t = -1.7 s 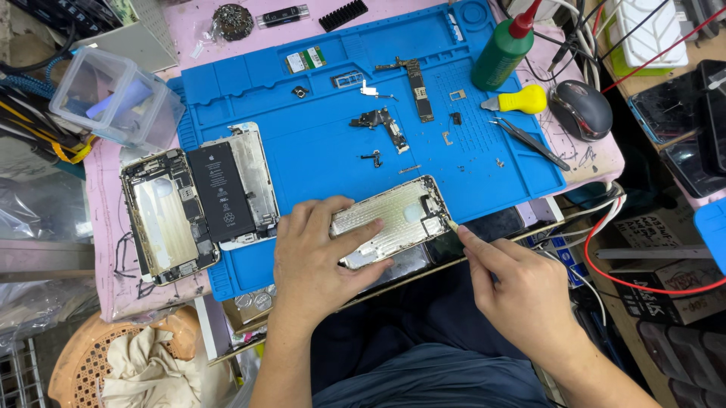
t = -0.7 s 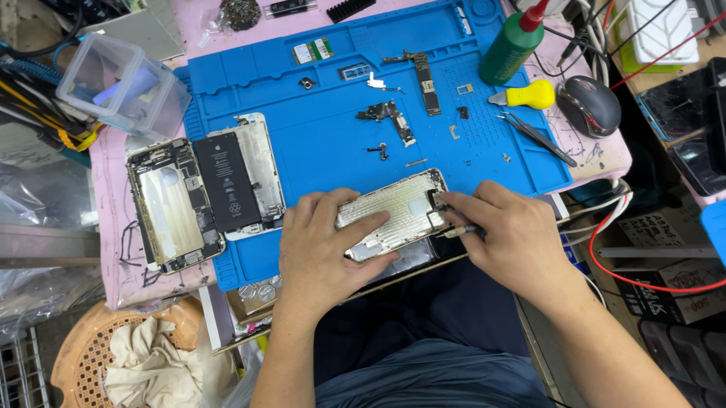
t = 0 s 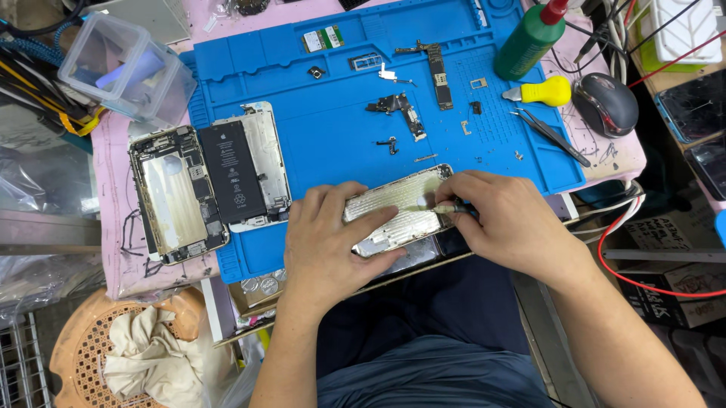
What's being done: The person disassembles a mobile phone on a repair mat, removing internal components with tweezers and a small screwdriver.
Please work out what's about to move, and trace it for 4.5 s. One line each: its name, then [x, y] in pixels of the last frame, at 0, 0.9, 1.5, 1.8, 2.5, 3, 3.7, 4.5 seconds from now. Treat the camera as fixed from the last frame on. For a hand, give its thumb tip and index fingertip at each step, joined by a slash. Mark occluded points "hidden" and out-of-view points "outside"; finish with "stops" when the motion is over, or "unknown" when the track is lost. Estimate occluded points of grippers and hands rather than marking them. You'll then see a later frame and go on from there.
empty silver phone back housing: [399, 211] [400, 210] [402, 214] [404, 221] [422, 177] [439, 164] [420, 186] [418, 192]
slim metal blade tool with red end cap: [465, 209] [480, 214] [520, 209] [507, 206] [491, 237] [461, 241] [450, 247] [426, 219]
small black flex cable: hidden hidden hidden hidden [421, 237] [398, 202] [374, 202] [372, 200]
left hand: [401, 254]/[390, 213] [394, 253]/[390, 209] [392, 252]/[395, 215] [392, 259]/[399, 220] [384, 226]/[358, 171] [441, 252]/[390, 156] [396, 243]/[383, 162] [392, 244]/[367, 174]
right hand: [453, 216]/[442, 197] [463, 223]/[437, 186] [487, 203]/[485, 176] [477, 206]/[471, 185] [463, 234]/[461, 226] [426, 240]/[435, 232] [418, 266]/[408, 237] [426, 224]/[422, 202]

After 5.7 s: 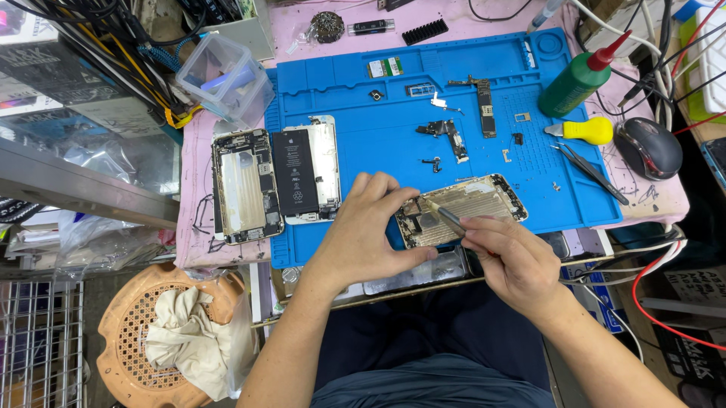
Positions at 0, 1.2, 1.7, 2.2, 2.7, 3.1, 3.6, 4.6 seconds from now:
slim metal blade tool with red end cap: [458, 224] [456, 224] [452, 224] [451, 225] [433, 210] [459, 224] stops
right hand: [466, 236]/[473, 230] [465, 240]/[466, 232] [462, 245]/[461, 237] [459, 244]/[457, 234] [457, 237]/[439, 209] [462, 229]/[459, 203] [463, 229]/[466, 208] [461, 228]/[466, 209]

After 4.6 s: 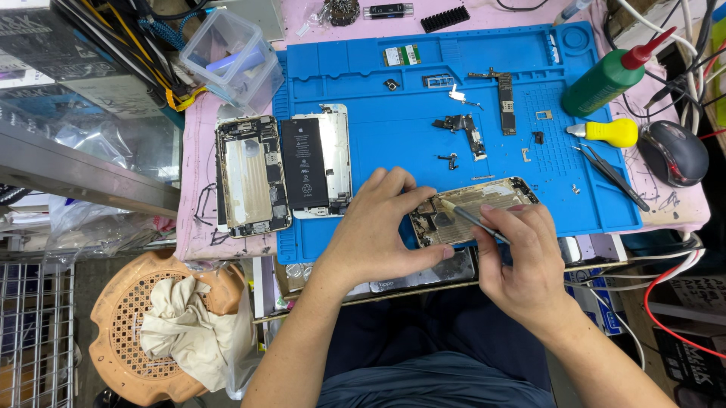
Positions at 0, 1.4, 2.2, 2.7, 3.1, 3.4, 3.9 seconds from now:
slim metal blade tool with red end cap: [479, 223] [465, 218] [461, 218] [466, 214] [461, 215] [459, 215] [453, 217]
right hand: [480, 227]/[490, 209] [482, 228]/[465, 188] [471, 232]/[459, 204] [487, 235]/[474, 221] [475, 233]/[467, 217] [473, 234]/[465, 219] [473, 238]/[459, 219]

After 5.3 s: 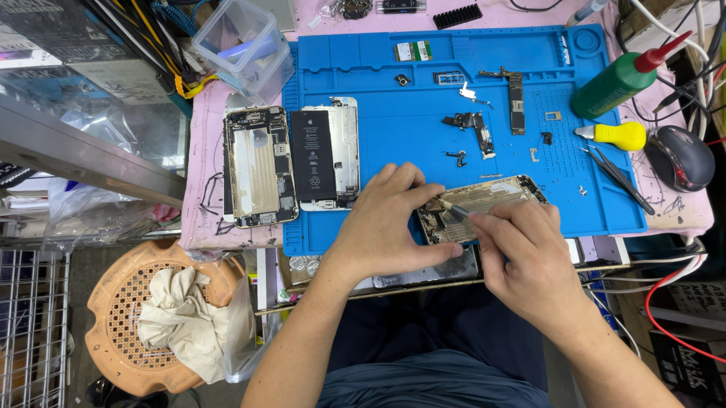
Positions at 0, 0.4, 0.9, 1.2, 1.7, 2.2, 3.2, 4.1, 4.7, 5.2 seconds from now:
slim metal blade tool with red end cap: [465, 215] [466, 215] [455, 213] [458, 215] [464, 218] [471, 222] [486, 224] [607, 182] [603, 184] [610, 187]
left hand: [457, 258]/[438, 190] [457, 258]/[437, 191] [452, 254]/[439, 189] [451, 255]/[441, 191] [454, 257]/[440, 191] [454, 257]/[440, 192] [456, 255]/[438, 190] [449, 262]/[441, 195] [442, 256]/[438, 184] [441, 255]/[435, 164]
right hand: [479, 232]/[474, 217] [478, 231]/[474, 216] [469, 250]/[463, 212] [482, 255]/[445, 205] [481, 252]/[451, 209] [469, 235]/[472, 201] [499, 243]/[487, 210] [618, 199]/[622, 189] [609, 196]/[614, 183] [454, 205]/[445, 189]

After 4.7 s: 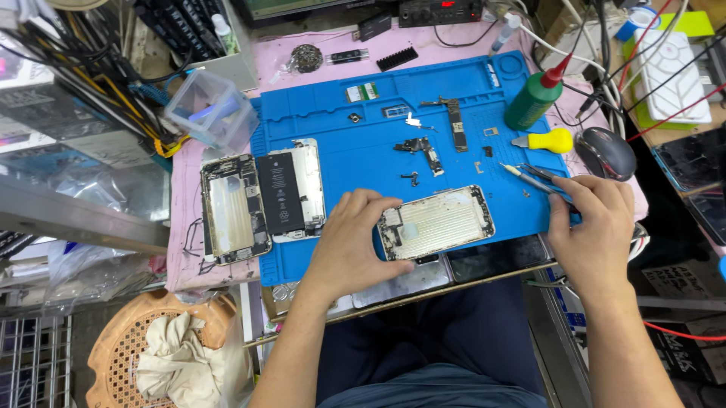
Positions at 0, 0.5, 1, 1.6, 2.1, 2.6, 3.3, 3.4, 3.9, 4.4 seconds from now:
small black flex cable: [394, 228] [394, 228] [393, 226] [391, 224] [393, 221] [399, 227] [424, 216] [446, 193] [512, 172] [513, 165]
left hand: [409, 269]/[396, 203] [407, 268]/[390, 186] [407, 270]/[391, 189] [407, 268]/[390, 189] [410, 268]/[392, 190] [409, 270]/[392, 191] [408, 267]/[394, 187] stops
right hand: [550, 195]/[552, 184] [412, 221]/[402, 207] [406, 219]/[403, 210] [408, 211]/[406, 206] [404, 211]/[403, 205] [415, 227]/[399, 221] [426, 217]/[423, 205] [447, 200]/[443, 191] [528, 170]/[521, 176] [525, 171]/[524, 159]

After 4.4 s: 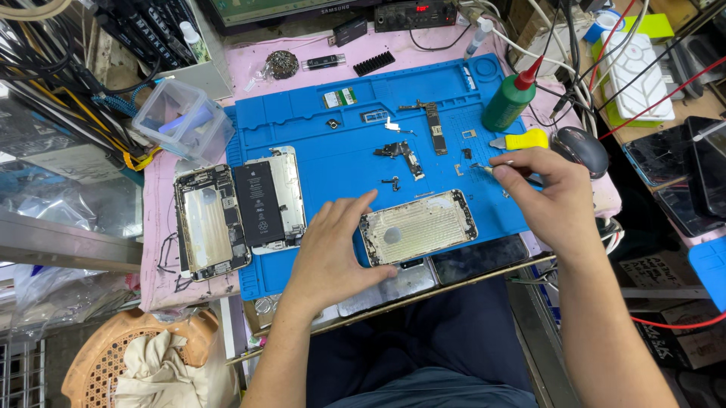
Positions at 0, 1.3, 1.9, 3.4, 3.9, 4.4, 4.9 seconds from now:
small black flex cable: [488, 169] [460, 171] stops
left hand: [394, 278]/[372, 193] [395, 275]/[374, 194] [392, 270]/[372, 190] [393, 284]/[376, 221] stops
right hand: [500, 174]/[498, 162] [494, 200]/[478, 190] [447, 260]/[448, 193] [448, 266]/[438, 205] stops

